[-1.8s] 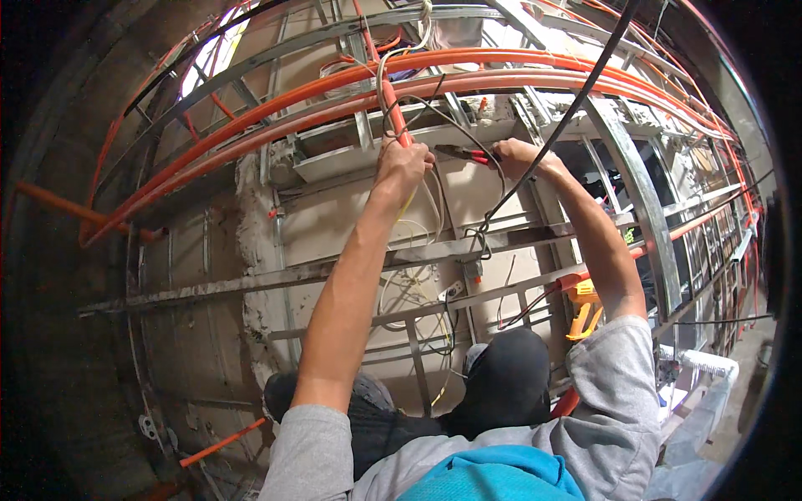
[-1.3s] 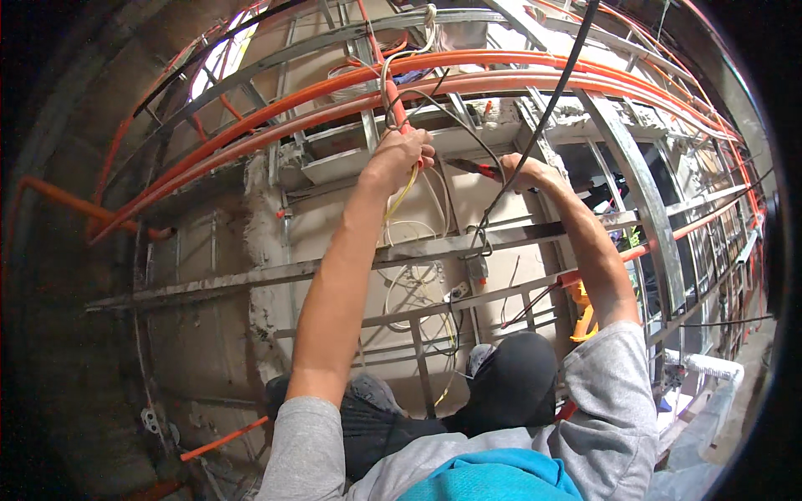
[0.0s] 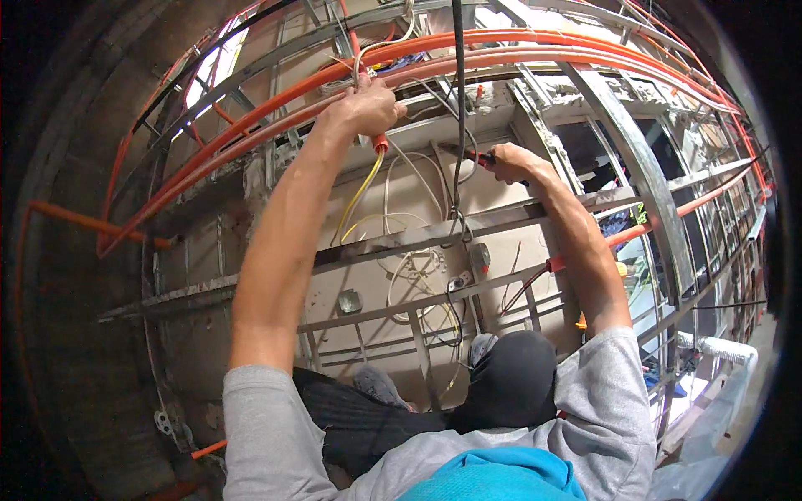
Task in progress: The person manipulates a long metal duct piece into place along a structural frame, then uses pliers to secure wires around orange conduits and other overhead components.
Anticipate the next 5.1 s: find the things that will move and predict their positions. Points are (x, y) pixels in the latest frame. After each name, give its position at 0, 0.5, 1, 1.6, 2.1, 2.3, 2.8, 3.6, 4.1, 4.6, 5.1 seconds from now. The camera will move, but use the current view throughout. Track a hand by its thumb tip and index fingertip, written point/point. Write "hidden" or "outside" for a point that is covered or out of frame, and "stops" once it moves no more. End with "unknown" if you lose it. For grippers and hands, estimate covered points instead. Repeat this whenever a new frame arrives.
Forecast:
red and black pliers: (474, 155) (468, 161) (492, 165) (492, 168) (487, 168) (505, 164) (496, 168) (496, 170) (496, 170) (505, 168) (492, 169)
short orange conduit: (367, 95) (359, 88) (378, 94) (389, 105) (375, 99) (385, 81) (384, 83) (382, 92) (381, 93) (387, 88) (378, 92)
left hand: (410, 109)/(398, 102) (389, 129)/(374, 90) (421, 135)/(404, 131) (422, 139)/(404, 139) (411, 133)/(396, 134) (422, 123)/(410, 129) (397, 122)/(386, 129) (415, 122)/(403, 130) (417, 122)/(412, 129) (429, 122)/(419, 127) (414, 121)/(407, 128)
right hand: (500, 172)/(507, 176) (499, 176)/(499, 176) (510, 177)/(516, 179) (512, 181)/(521, 185) (506, 182)/(513, 186) (514, 175)/(518, 177) (487, 177)/(498, 177) (512, 179)/(519, 187) (516, 184)/(518, 189) (523, 178)/(527, 185) (511, 183)/(519, 188)

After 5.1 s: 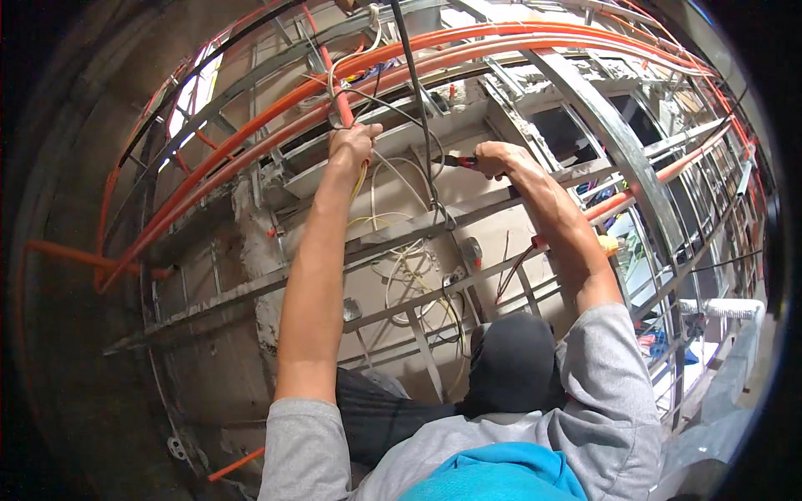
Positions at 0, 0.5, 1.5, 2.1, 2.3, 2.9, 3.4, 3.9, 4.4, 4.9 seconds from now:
red and black pliers: (464, 162) (467, 161) (464, 162) (431, 112) (410, 78) (402, 88) (392, 86) (390, 77) (377, 79) (380, 72)
white cable: (331, 79) (331, 79) (331, 79) (331, 79) (331, 79) (331, 79) (324, 79) (294, 117) (280, 118) (272, 122)
left hand: (381, 126)/(375, 134) (383, 126)/(377, 135) (385, 125)/(378, 136) (386, 129)/(374, 136) (384, 128)/(373, 138) (315, 104)/(317, 84) (340, 80)/(329, 75) (296, 89)/(296, 81) (320, 102)/(310, 97) (368, 105)/(377, 120)
right hand: (484, 172)/(493, 177) (487, 173)/(489, 174) (479, 171)/(488, 176) (450, 121)/(458, 127) (417, 90)/(422, 96) (419, 96)/(429, 103) (415, 94)/(423, 94) (416, 78)/(419, 79) (399, 84)/(406, 84) (407, 62)/(404, 63)

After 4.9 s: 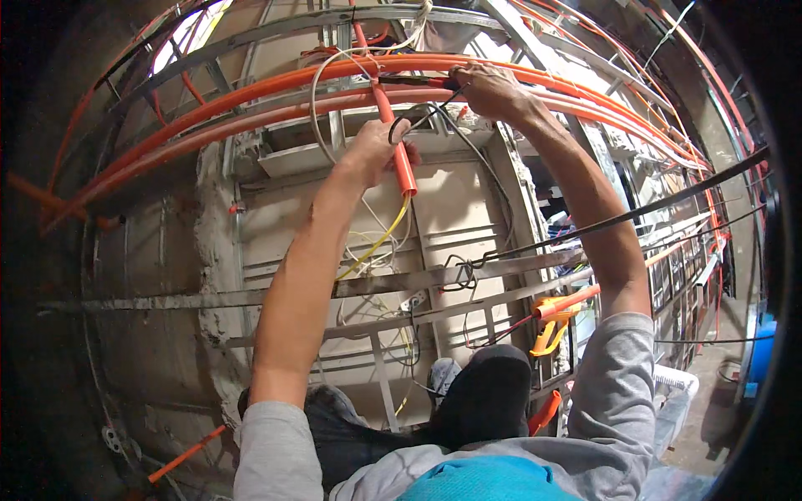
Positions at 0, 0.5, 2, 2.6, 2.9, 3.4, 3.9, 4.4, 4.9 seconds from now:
red and black pliers: (429, 81) (425, 81) (434, 93) (449, 106) (429, 90) (425, 82) (426, 79) (428, 82) (426, 112)
left hand: (414, 120)/(413, 136) (415, 125)/(410, 135) (369, 81)/(370, 71) (380, 76)/(376, 71) (375, 78)/(372, 75) (371, 76)/(370, 74) (372, 75)/(372, 73) (371, 74)/(367, 63) (368, 74)/(372, 68)
right hand: (463, 84)/(457, 82) (459, 87)/(454, 82) (450, 103)/(451, 104) (460, 128)/(461, 133) (466, 103)/(459, 98) (458, 86)/(454, 80) (457, 89)/(453, 68) (451, 99)/(454, 85) (432, 148)/(443, 139)

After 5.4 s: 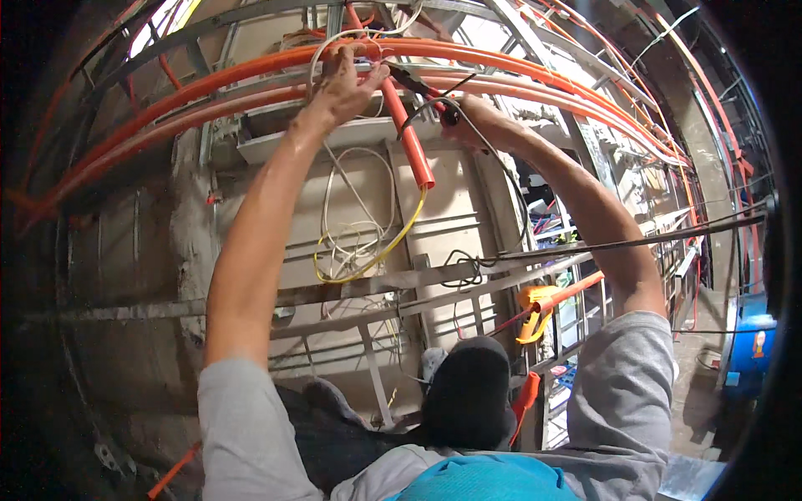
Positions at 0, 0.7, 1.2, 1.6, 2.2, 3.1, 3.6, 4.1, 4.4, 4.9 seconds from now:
red and black pliers: (426, 91) (602, 145) (598, 283) (437, 385) (410, 36) (432, 32) (222, 330) (400, 477) (556, 409) (572, 295)
short orange conduit: (400, 115) (397, 104) (396, 83) stops
left hand: (388, 67)/(365, 47) (420, 120)/(411, 127) (387, 141)/(392, 155) (306, 357)/(298, 343) (369, 454)/(362, 444) (285, 488)/(284, 476) (275, 499)/(278, 492) (254, 405)/(278, 401) (306, 281)/(308, 273) (413, 157)/(428, 154)
right hand: (455, 134)/(461, 127) (602, 190)/(612, 195) (608, 289)/(584, 306) (473, 440)/(439, 428) (443, 49)/(440, 53) (404, 78)/(415, 84) (249, 409)/(264, 384) outside/(423, 486) (555, 435)/(555, 435) (559, 316)/(553, 312)

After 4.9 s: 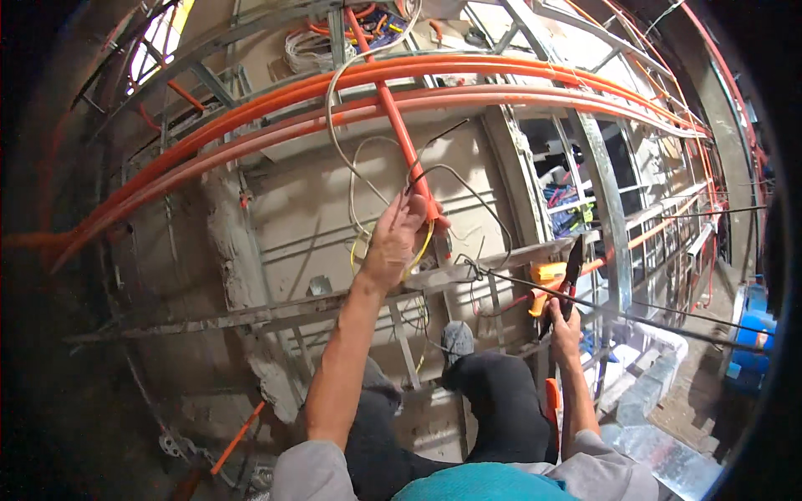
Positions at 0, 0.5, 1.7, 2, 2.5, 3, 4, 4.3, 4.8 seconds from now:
red and black pliers: (566, 283) (576, 258) (416, 65) (430, 80) (447, 125) (456, 146) (477, 186) stops
short orange conduit: (401, 132) (409, 151) stops
pair of long pale orange conduits: (414, 100) (414, 100) (402, 101) (420, 119) (436, 167) (439, 193) (440, 226) stops
yellow wire: (419, 253) (419, 253) (419, 253) (419, 253) (419, 253) (419, 253) (419, 253) (419, 253) (344, 257)
white cable: (330, 115) (330, 115) (330, 115) (330, 115) (330, 115) (330, 115) (330, 115) (330, 115) (308, 211)
left hand: (420, 201)/(433, 189) (433, 175)/(438, 183) (388, 121)/(360, 88) (379, 141)/(366, 114) (383, 187)/(376, 160) (419, 217)/(393, 187) (413, 205)/(388, 213) (416, 260)/(388, 240) (335, 274)/(331, 263)
right hand: (554, 302)/(550, 297) (562, 269)/(556, 263) (432, 90)/(446, 75) (434, 106)/(451, 94) (460, 151)/(468, 139) (465, 172)/(477, 157) (486, 218)/(502, 200) stops

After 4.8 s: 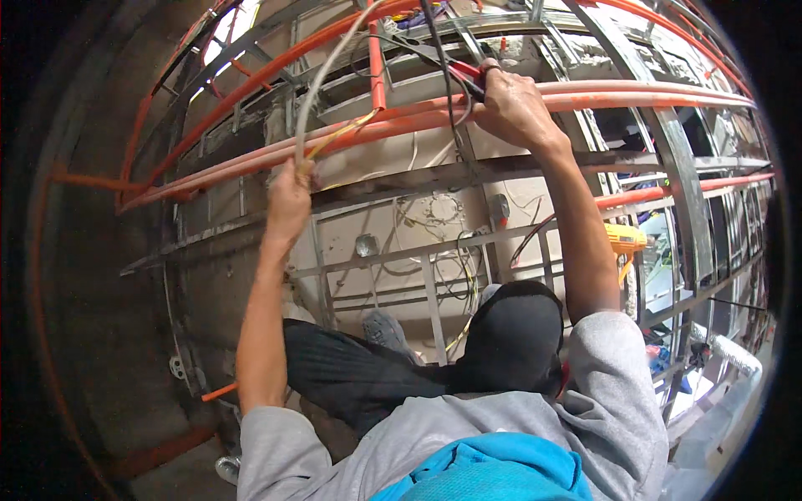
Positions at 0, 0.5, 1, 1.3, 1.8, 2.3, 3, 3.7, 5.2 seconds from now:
red and black pliers: (456, 71) (454, 71) (444, 68) (444, 68) (440, 70) (443, 71) (438, 63) (459, 66) (447, 55)
pair of long pale orange conduits: (414, 116) (426, 116) (439, 111) (438, 114) (439, 114) (441, 112) (438, 104) (427, 103) (415, 99)
yellow wire: (320, 147) (328, 59) (351, 112) (372, 105) (376, 98) hidden hidden (348, 57) (270, 55)
white cable: (303, 119) (322, 35) (385, 42) stops
left hand: (313, 166)/(316, 161) (291, 65)/(298, 48) (356, 115)/(356, 107) (371, 101)/(364, 99) (371, 106)/(354, 109) (384, 102)/(368, 106) (397, 89)/(385, 89) (326, 62)/(326, 60) (223, 75)/(223, 79)
right hand: (469, 102)/(491, 86) (480, 102)/(491, 84) (472, 100)/(488, 86) (468, 103)/(486, 87) (457, 103)/(483, 87) (459, 104)/(482, 87) (454, 93)/(477, 79) (479, 91)/(485, 73) (482, 91)/(490, 72)

